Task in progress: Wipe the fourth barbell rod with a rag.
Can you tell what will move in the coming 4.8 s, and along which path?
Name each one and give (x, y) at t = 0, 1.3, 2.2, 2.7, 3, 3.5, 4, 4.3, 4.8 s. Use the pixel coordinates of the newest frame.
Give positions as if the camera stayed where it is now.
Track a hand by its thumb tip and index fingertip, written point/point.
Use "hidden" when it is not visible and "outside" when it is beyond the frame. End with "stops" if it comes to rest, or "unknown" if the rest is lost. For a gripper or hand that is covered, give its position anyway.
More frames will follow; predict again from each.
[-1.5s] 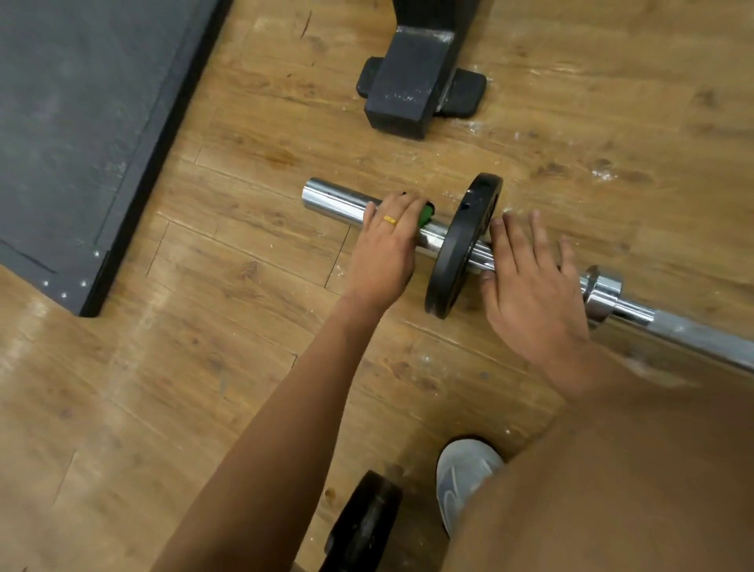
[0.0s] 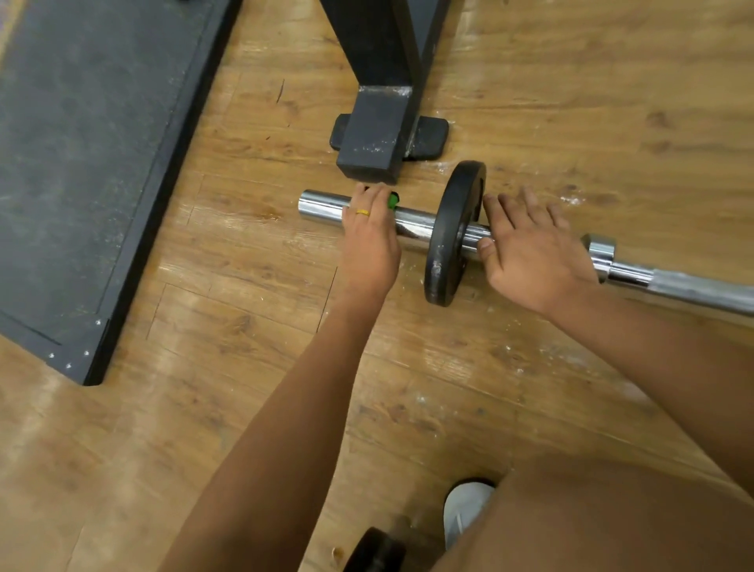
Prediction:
chrome barbell with black weight plate: (672, 284) outside (744, 320) (741, 319) (732, 314) (748, 327) (751, 338) outside outside
green and black rag: (390, 202) (454, 209) (513, 247) (513, 247) (529, 246) (522, 251) (510, 260) (549, 276) (520, 264)
left hand: (382, 217)/(388, 193) (434, 238)/(444, 188) (498, 265)/(507, 225) (505, 262)/(503, 223) (513, 261)/(522, 227) (506, 266)/(516, 230) (499, 277)/(501, 235) (534, 290)/(540, 250) (508, 278)/(512, 243)
right hand: (487, 235)/(496, 193) (610, 254)/(591, 185) outside outside outside outside outside outside outside

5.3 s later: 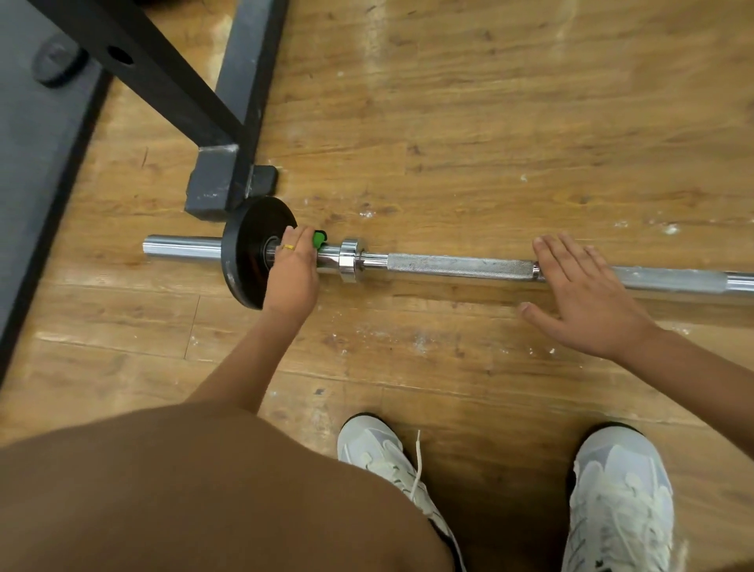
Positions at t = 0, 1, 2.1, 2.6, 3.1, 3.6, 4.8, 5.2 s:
chrome barbell with black weight plate: (451, 265) (455, 230) (453, 263) (451, 298) (448, 330) (448, 344) (451, 305) (451, 299)
green and black rag: (317, 239) (317, 208) (312, 235) (314, 274) (324, 302) (312, 310) (368, 276) (351, 261)
left hand: (304, 254)/(309, 227) (304, 218)/(310, 193) (297, 245)/(306, 226) (300, 289)/(304, 257) (304, 320)/(315, 286) (300, 324)/(303, 294) (347, 293)/(354, 254) (344, 278)/(344, 259)
right hand: (522, 302)/(541, 238) (519, 256)/(543, 198) (519, 303)/(541, 235) (520, 349)/(540, 276) (519, 392)/(539, 317) (523, 412)/(539, 336) (523, 360)/(540, 286) (524, 351)/(539, 279)

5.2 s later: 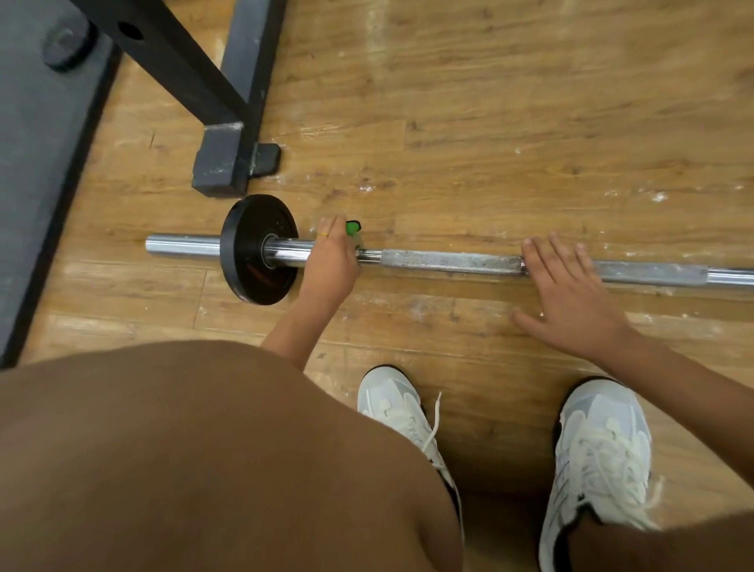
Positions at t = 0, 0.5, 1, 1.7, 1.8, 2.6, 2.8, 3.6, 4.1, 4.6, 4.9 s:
chrome barbell with black weight plate: (445, 261) (445, 258) (446, 238) (448, 213) (449, 209) (449, 204) (447, 219) (441, 289) (440, 305) (441, 290) (443, 284)
green and black rag: (351, 228) (356, 232) (358, 221) (363, 188) (365, 194) (367, 179) (359, 203) (356, 261) (347, 272) (347, 260) (372, 247)
left hand: (344, 243)/(344, 226) (348, 246)/(345, 222) (348, 243)/(343, 207) (349, 207)/(347, 168) (349, 221)/(351, 175) (354, 192)/(351, 162) (349, 226)/(345, 191) (342, 285)/(344, 252) (337, 289)/(336, 261) (340, 281)/(339, 257) (344, 283)/(356, 235)
right hand: (512, 307)/(529, 241) (513, 304)/(530, 239) (513, 278)/(530, 214) (515, 250)/(530, 180) (515, 246)/(529, 175) (512, 237)/(529, 174) (514, 258)/(529, 193) (511, 344)/(528, 275) (514, 363)/(528, 295) (515, 349)/(526, 278) (515, 337)/(526, 267)

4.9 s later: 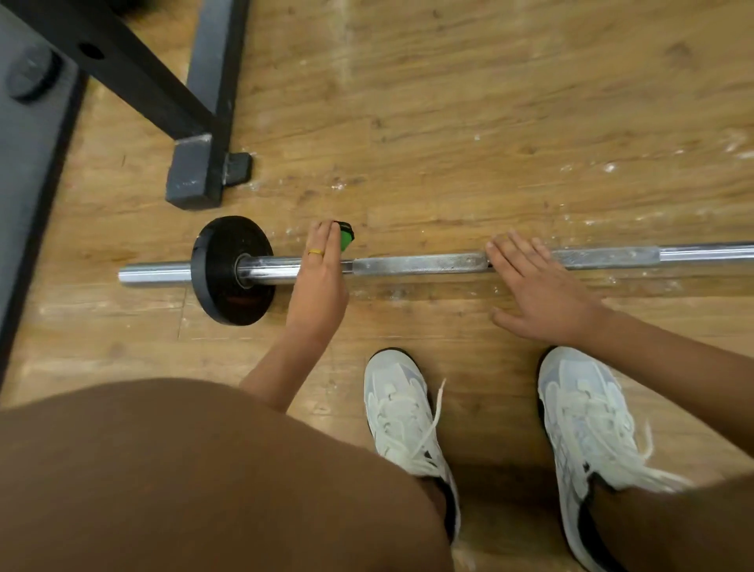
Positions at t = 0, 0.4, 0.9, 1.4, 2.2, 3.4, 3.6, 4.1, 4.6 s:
chrome barbell with black weight plate: (415, 264) (417, 257) (417, 259) (416, 258) (413, 259) (416, 262) (415, 268) (416, 283) (416, 297)
green and black rag: (344, 236) (363, 247) (371, 248) (374, 250) (361, 251) (362, 249) (370, 256) (367, 271) (360, 282)
left hand: (320, 273)/(327, 225) (346, 275)/(345, 226) (351, 285)/(356, 234) (349, 278)/(355, 230) (336, 278)/(344, 231) (340, 273)/(344, 232) (351, 282)/(355, 239) (344, 296)/(351, 253) (341, 303)/(342, 267)
right hand: (488, 307)/(491, 240) (496, 301)/(495, 231) (539, 296)/(553, 225) (542, 292)/(560, 224) (547, 301)/(556, 227) (550, 304)/(553, 230) (551, 308)/(555, 234) (553, 331)/(557, 254) (555, 350)/(561, 272)

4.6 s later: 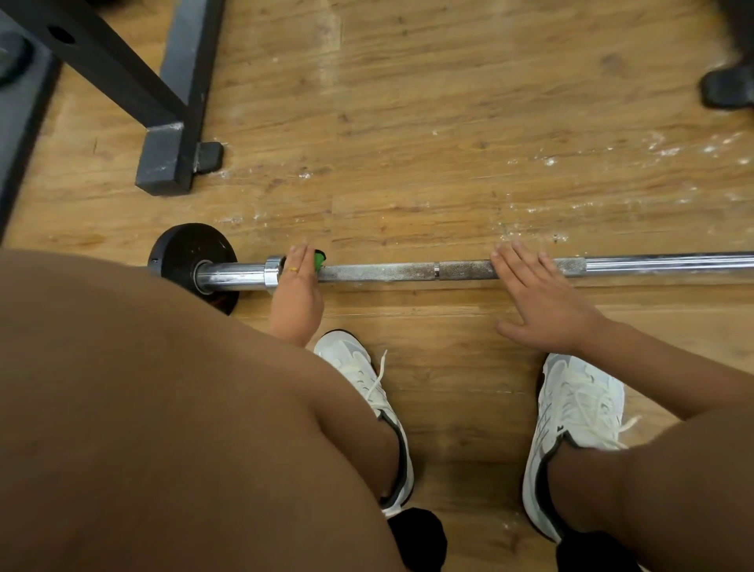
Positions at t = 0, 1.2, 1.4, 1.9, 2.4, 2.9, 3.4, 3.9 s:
chrome barbell with black weight plate: (369, 272) (367, 310) (368, 311) (367, 301) (369, 284) (370, 272) (370, 245) (370, 232)
green and black rag: (318, 259) (317, 298) (334, 300) (339, 289) (361, 271) (370, 261) (389, 236) (399, 226)
left hand: (300, 279)/(302, 245) (293, 324)/(304, 285) (307, 331)/(319, 289) (313, 314)/(325, 273) (331, 300)/(348, 256) (342, 288)/(358, 246) (355, 262)/(383, 217) (379, 256)/(383, 205)
right hand: (493, 320)/(497, 248) (504, 363)/(503, 296) (503, 364)/(503, 298) (500, 355)/(501, 288) (497, 335)/(499, 266) (493, 319)/(497, 249) (487, 285)/(497, 214) (487, 269)/(496, 198)

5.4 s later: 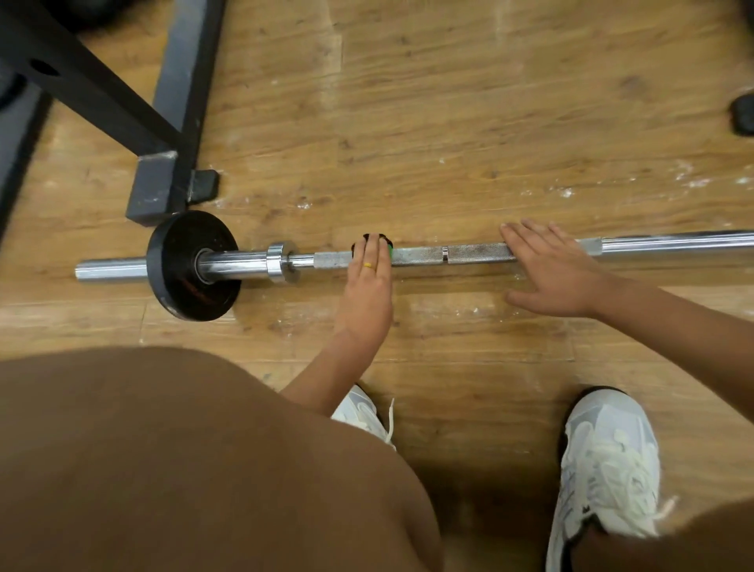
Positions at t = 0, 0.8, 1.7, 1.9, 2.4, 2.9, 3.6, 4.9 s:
chrome barbell with black weight plate: (375, 257) (373, 242) (377, 227) (376, 224) (373, 226) (375, 230) (378, 232) (374, 249)
green and black rag: (385, 245) (411, 232) (439, 215) (427, 221) (413, 267) (432, 268) (445, 219) (445, 230)
left hand: (367, 289)/(375, 236) (383, 274)/(404, 221) (430, 239)/(433, 197) (413, 222)/(402, 191) (362, 230)/(356, 208) (360, 233)/(355, 207) (360, 236)/(355, 209) (364, 257)/(354, 228)
right hand: (503, 292)/(506, 220) (499, 271)/(504, 204) (496, 247)/(500, 190) (468, 250)/(473, 191) (428, 256)/(406, 218) (458, 276)/(424, 250) (426, 267)/(426, 245) (444, 247)/(445, 230)

